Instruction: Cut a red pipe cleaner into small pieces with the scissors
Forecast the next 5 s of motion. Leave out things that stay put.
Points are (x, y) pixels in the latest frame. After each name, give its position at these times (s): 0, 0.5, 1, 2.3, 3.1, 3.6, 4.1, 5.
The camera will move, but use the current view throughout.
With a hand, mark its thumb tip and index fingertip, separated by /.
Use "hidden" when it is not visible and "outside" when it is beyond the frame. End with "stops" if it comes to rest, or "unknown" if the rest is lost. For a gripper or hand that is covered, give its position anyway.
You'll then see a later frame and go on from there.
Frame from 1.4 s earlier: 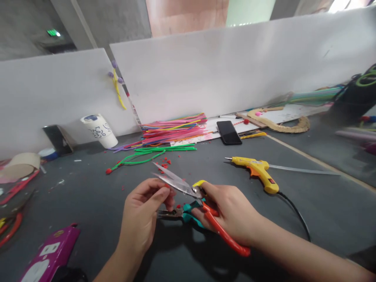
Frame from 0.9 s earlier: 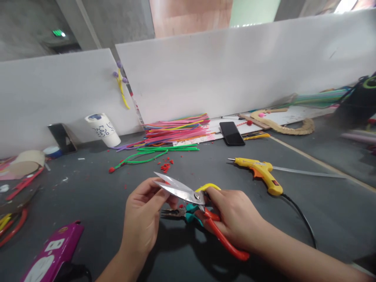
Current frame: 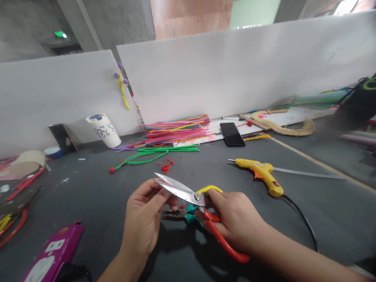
scissors with red and yellow handles: (201, 201) (201, 199) (208, 184) (206, 175) (203, 179) (194, 169) (195, 186) (196, 192)
short red pipe cleaner piece: (165, 183) (167, 182) (180, 190) hidden hidden hidden hidden hidden
short red pipe cleaner piece: hidden hidden hidden hidden hidden (177, 174) (192, 193) (194, 198)
left hand: (170, 188)/(170, 187) (170, 188)/(170, 186) (180, 191)/(178, 194) (174, 183)/(171, 177) (174, 179)/(177, 178) (179, 179)/(178, 174) (195, 194)/(192, 187) (194, 195)/(190, 204)
right hand: (200, 214)/(210, 211) (201, 209)/(215, 212) (201, 194)/(212, 203) (202, 187)/(214, 196) (200, 189)/(213, 198) (188, 183)/(193, 188) (196, 203)/(190, 202) (200, 207)/(204, 207)

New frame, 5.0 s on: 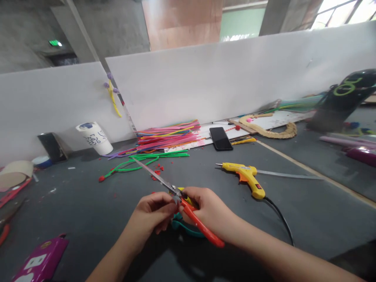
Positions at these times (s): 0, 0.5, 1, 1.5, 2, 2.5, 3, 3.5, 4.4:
scissors with red and yellow handles: (179, 198) (180, 196) (190, 196) (190, 207) (190, 208) (189, 209) (189, 209) (195, 192) (183, 194)
short red pipe cleaner piece: (177, 204) (179, 208) (163, 196) (151, 192) (149, 192) (149, 192) (149, 191) (172, 204) hidden
left hand: (177, 202)/(174, 211) (182, 215)/(181, 211) (165, 197)/(162, 199) (151, 195)/(149, 193) (154, 195)/(151, 194) (153, 195)/(152, 193) (153, 194)/(152, 192) (174, 204)/(174, 206) (178, 217)/(182, 217)
right hand: (183, 213)/(186, 213) (182, 212)/(189, 212) (182, 214)/(193, 208) (184, 222)/(198, 213) (183, 224)/(198, 218) (183, 222)/(198, 218) (184, 222)/(200, 219) (185, 206)/(189, 210) (187, 215)/(187, 214)

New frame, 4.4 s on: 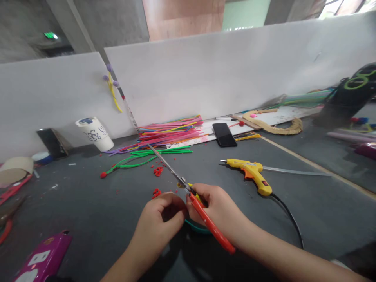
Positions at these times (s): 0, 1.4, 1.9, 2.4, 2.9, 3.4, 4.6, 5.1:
scissors with red and yellow handles: (189, 191) (199, 207) (199, 208) (198, 208) (197, 207) (201, 196) (195, 189) (196, 205)
short red pipe cleaner piece: hidden (160, 191) (159, 190) (157, 189) (157, 189) (173, 198) (174, 195) (158, 187)
left hand: (184, 214)/(188, 215) (162, 194)/(161, 191) (162, 194)/(160, 192) (161, 193)/(160, 192) (160, 192)/(158, 192) (176, 199)/(173, 201) (174, 199)/(173, 199) (159, 191)/(157, 189)
right hand: (193, 212)/(194, 211) (198, 219)/(207, 217) (198, 220)/(208, 218) (194, 221)/(207, 220) (195, 221)/(208, 219) (197, 209)/(206, 214) (187, 208)/(199, 207) (190, 223)/(205, 214)

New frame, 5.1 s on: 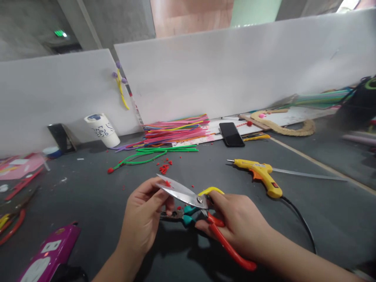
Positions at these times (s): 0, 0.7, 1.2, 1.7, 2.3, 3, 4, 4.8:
scissors with red and yellow handles: (204, 204) (202, 204) (201, 204) (200, 204) (199, 204) (202, 200) (202, 184) (203, 193)
short red pipe cleaner piece: (167, 184) (164, 181) (163, 181) (160, 181) (157, 181) (164, 182) (194, 205) (174, 187)
left hand: (169, 188)/(167, 186) (168, 187)/(167, 185) (167, 187)/(166, 186) (163, 186)/(161, 185) (162, 184)/(160, 184) (167, 185)/(167, 186) (190, 202)/(189, 205) (175, 191)/(172, 191)
right hand: (197, 221)/(213, 213) (194, 220)/(211, 215) (193, 221)/(210, 216) (192, 222)/(208, 216) (192, 219)/(209, 215) (195, 212)/(213, 216) (196, 206)/(201, 206) (198, 208)/(210, 204)

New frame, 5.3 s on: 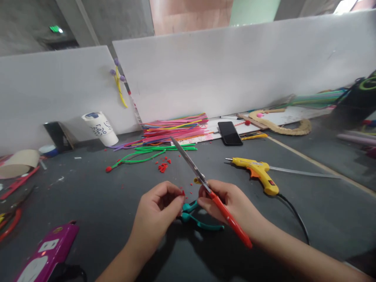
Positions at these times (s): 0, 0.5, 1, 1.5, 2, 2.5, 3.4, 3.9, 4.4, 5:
scissors with red and yellow handles: (207, 188) (201, 187) (207, 186) (201, 201) (201, 202) (201, 202) (207, 179) (200, 181) (200, 180) (209, 168)
short red pipe cleaner piece: (183, 193) (194, 205) (181, 192) (165, 185) (163, 183) (161, 182) (182, 193) (192, 205) (192, 202) (161, 175)
left hand: (183, 198)/(182, 200) (192, 206)/(192, 208) (182, 196)/(180, 197) (167, 188)/(165, 187) (166, 187)/(164, 184) (166, 188)/(164, 186) (184, 196)/(181, 199) (191, 201)/(190, 207) (190, 202)/(188, 208) (162, 178)/(160, 181)
right hand: (199, 203)/(207, 206) (202, 207)/(202, 206) (194, 203)/(202, 199) (194, 218)/(209, 210) (194, 219)/(209, 212) (194, 218)/(211, 214) (197, 196)/(201, 200) (195, 201)/(199, 204) (194, 200)/(199, 201) (199, 177)/(208, 185)

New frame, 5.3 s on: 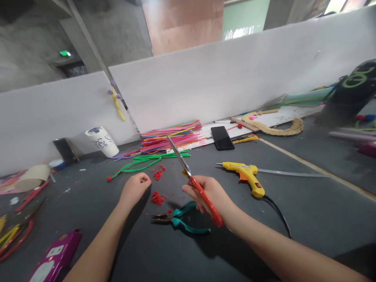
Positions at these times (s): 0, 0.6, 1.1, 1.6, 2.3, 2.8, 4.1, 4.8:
scissors with red and yellow handles: (190, 176) (190, 178) (190, 179) (184, 185) (182, 192) (186, 190) (186, 203) (186, 204)
short red pipe cleaner piece: hidden (157, 192) (154, 188) (172, 201) (178, 208) (169, 195) (145, 187) (144, 187)
right hand: (183, 188)/(193, 194) (183, 190)/(193, 195) (183, 191)/(192, 196) (180, 201)/(182, 203) (185, 211)/(184, 210) (176, 205)/(186, 206) (178, 220)/(196, 211) (177, 220)/(196, 213)

